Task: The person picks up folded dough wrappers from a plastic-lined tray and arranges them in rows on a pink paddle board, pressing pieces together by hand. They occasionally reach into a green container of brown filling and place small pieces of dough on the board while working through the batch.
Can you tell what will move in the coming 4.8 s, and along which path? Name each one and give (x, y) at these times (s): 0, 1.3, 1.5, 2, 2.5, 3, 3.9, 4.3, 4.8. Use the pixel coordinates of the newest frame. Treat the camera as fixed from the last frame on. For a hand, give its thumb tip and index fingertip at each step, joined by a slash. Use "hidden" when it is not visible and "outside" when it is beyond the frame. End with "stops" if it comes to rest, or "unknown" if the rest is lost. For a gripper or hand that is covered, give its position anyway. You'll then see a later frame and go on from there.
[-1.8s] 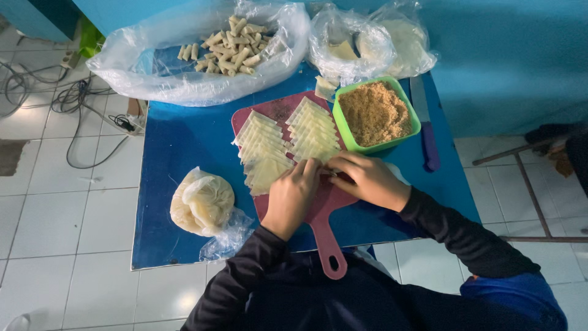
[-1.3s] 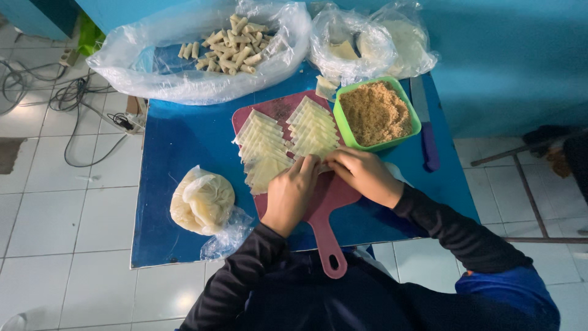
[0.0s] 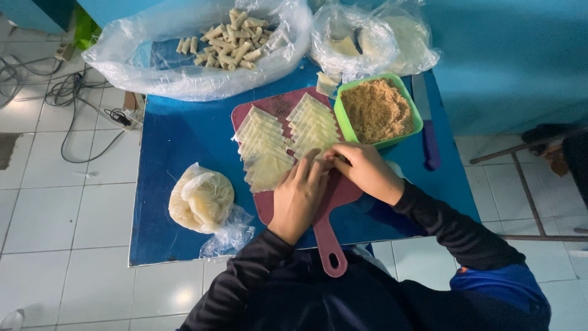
small pale dough wrapper roll: (323, 161) (331, 167) (330, 169) (331, 170) (327, 170) (325, 168) (325, 167) (324, 166) (324, 159)
left hand: (325, 175)/(320, 161) (321, 172)/(321, 170) (324, 170)/(320, 168) (323, 170)/(321, 166) (324, 173)/(320, 164) (320, 169)/(320, 161) (317, 167)/(316, 153) (316, 162)/(316, 151) (318, 171)/(316, 146)
right hand: (331, 160)/(329, 153) (343, 171)/(345, 162) (338, 172)/(342, 165) (342, 171)/(345, 164) (334, 173)/(336, 163) (335, 167)/(334, 159) (335, 164)/(330, 154) (336, 166)/(332, 157) (330, 154)/(325, 142)

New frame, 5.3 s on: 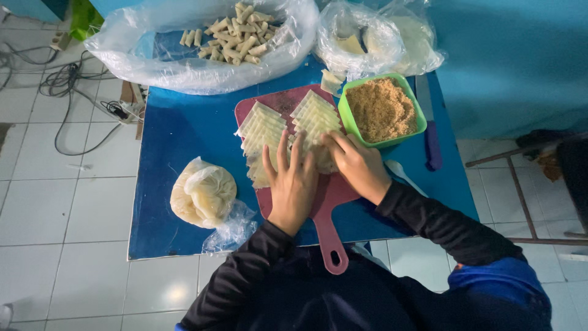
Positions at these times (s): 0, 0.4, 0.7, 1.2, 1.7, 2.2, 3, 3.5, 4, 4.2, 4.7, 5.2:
small pale dough wrapper roll: (322, 150) (334, 132) (239, 30) hidden hidden hidden hidden hidden hidden hidden hidden hidden
small pale dough wrapper roll: hidden (329, 155) (329, 155) (329, 155) (329, 155) (329, 155) (318, 160) (322, 163) (321, 162) (321, 163) (331, 160) (332, 162)
left hand: (312, 168)/(310, 150) (320, 176)/(322, 162) (317, 176)/(321, 158) (308, 171)/(302, 155) (311, 164)/(304, 162) (314, 169)/(304, 160) (314, 166)/(306, 160) (315, 165)/(310, 157) (315, 166)/(312, 156) (315, 165)/(310, 156) (324, 164)/(319, 158) (316, 180)/(323, 158)
right hand: (335, 153)/(326, 137) (331, 128)/(335, 126) (310, 58)/(313, 38) (385, 116)/(381, 106) (370, 127)/(373, 126) (353, 130)/(352, 125) (326, 165)/(323, 156) (331, 161)/(328, 153) (327, 163)/(328, 155) (324, 165)/(325, 156) (348, 162)/(349, 155) (343, 161)/(348, 158)

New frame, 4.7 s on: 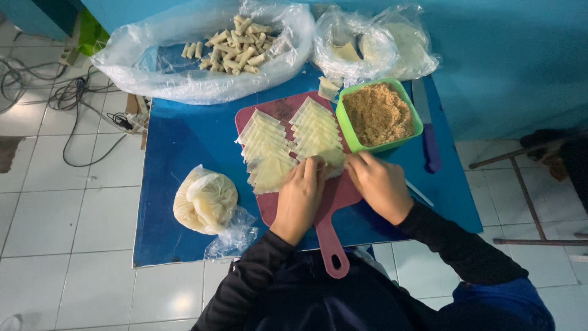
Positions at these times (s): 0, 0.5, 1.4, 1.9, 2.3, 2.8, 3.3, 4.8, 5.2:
small pale dough wrapper roll: (331, 165) (332, 167) (327, 166) (324, 167) (323, 166) (325, 168) (320, 163) stops
left hand: (324, 169)/(319, 163) (317, 185)/(323, 163) (318, 186)/(325, 167) (317, 188)/(325, 168) (317, 188)/(324, 168) (315, 180)/(320, 166) (315, 162)/(311, 156) (311, 157)/(311, 147) (314, 159)/(312, 149)
right hand: (349, 166)/(349, 159) (343, 166)/(348, 162) (337, 170)/(330, 160) (342, 174)/(326, 162) (341, 175)/(324, 162) (336, 175)/(326, 165) (326, 162)/(325, 156) (328, 159)/(327, 150) (328, 163)/(328, 155)

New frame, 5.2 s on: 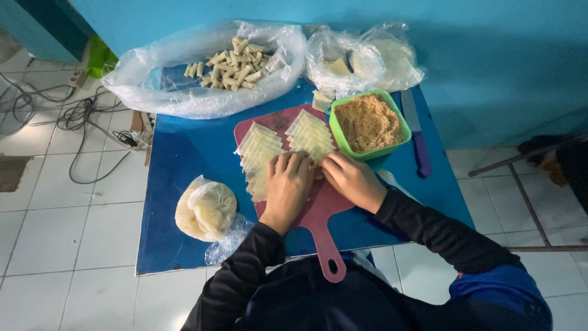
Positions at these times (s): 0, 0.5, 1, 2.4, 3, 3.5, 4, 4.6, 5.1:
small pale dough wrapper roll: (317, 169) (315, 165) (313, 157) hidden hidden hidden hidden hidden hidden
green container of brown filling: (369, 124) (369, 124) (369, 124) (375, 125) (370, 127) (388, 124) stops
left hand: (311, 169)/(309, 159) (308, 170)/(308, 157) (304, 177)/(304, 156) (281, 184)/(278, 164) (268, 182)/(266, 167) (286, 177)/(286, 169) (290, 172)/(285, 163) (298, 176)/(289, 170) (300, 172)/(294, 171)
right hand: (326, 173)/(325, 165) (326, 166)/(316, 150) (330, 171)/(318, 148) (405, 110)/(409, 102) (400, 121)/(400, 116) (409, 122)/(404, 112) (365, 144)/(366, 142) (368, 123)/(372, 122) (316, 169)/(314, 162)

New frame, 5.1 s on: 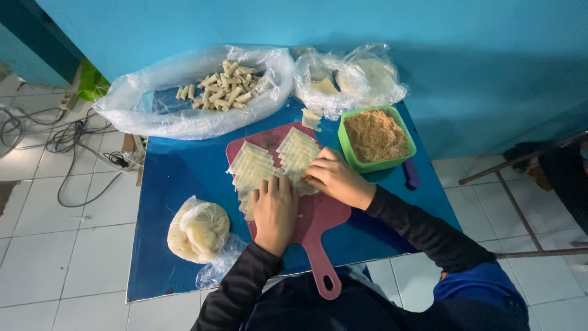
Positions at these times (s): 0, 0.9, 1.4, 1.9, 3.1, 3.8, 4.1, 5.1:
left hand: (293, 188)/(287, 187) (299, 184)/(292, 176) (299, 184)/(292, 175) (304, 202)/(309, 187) (301, 206)/(310, 186) (306, 200)/(312, 186) (306, 189)/(304, 182) (304, 179)/(302, 175)
right hand: (308, 184)/(306, 177) (309, 183)/(310, 177) (311, 181)/(315, 177) (323, 180)/(327, 174) (325, 189)/(312, 183) (324, 185)/(317, 180) (315, 198)/(315, 178) (313, 177)/(312, 169)

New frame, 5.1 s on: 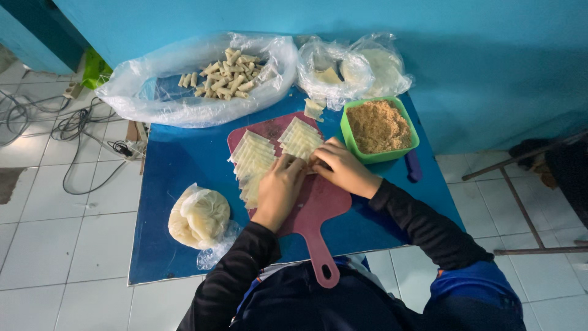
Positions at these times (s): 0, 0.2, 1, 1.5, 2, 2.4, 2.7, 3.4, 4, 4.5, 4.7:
left hand: (305, 170)/(304, 167) (301, 179)/(307, 171) (303, 174)/(303, 171) (307, 173)/(304, 170) (305, 166)/(302, 166) (304, 166)/(302, 165) (303, 167)/(302, 164) (304, 167)/(303, 167) (305, 170)/(304, 164) (303, 173)/(304, 156) (303, 168)/(303, 149)
right hand: (315, 169)/(314, 161) (320, 172)/(316, 164) (318, 171)/(316, 165) (319, 171)/(317, 164) (325, 172)/(316, 163) (327, 169)/(315, 161) (321, 170)/(315, 160) (318, 168)/(317, 162) (317, 166)/(314, 158) stops

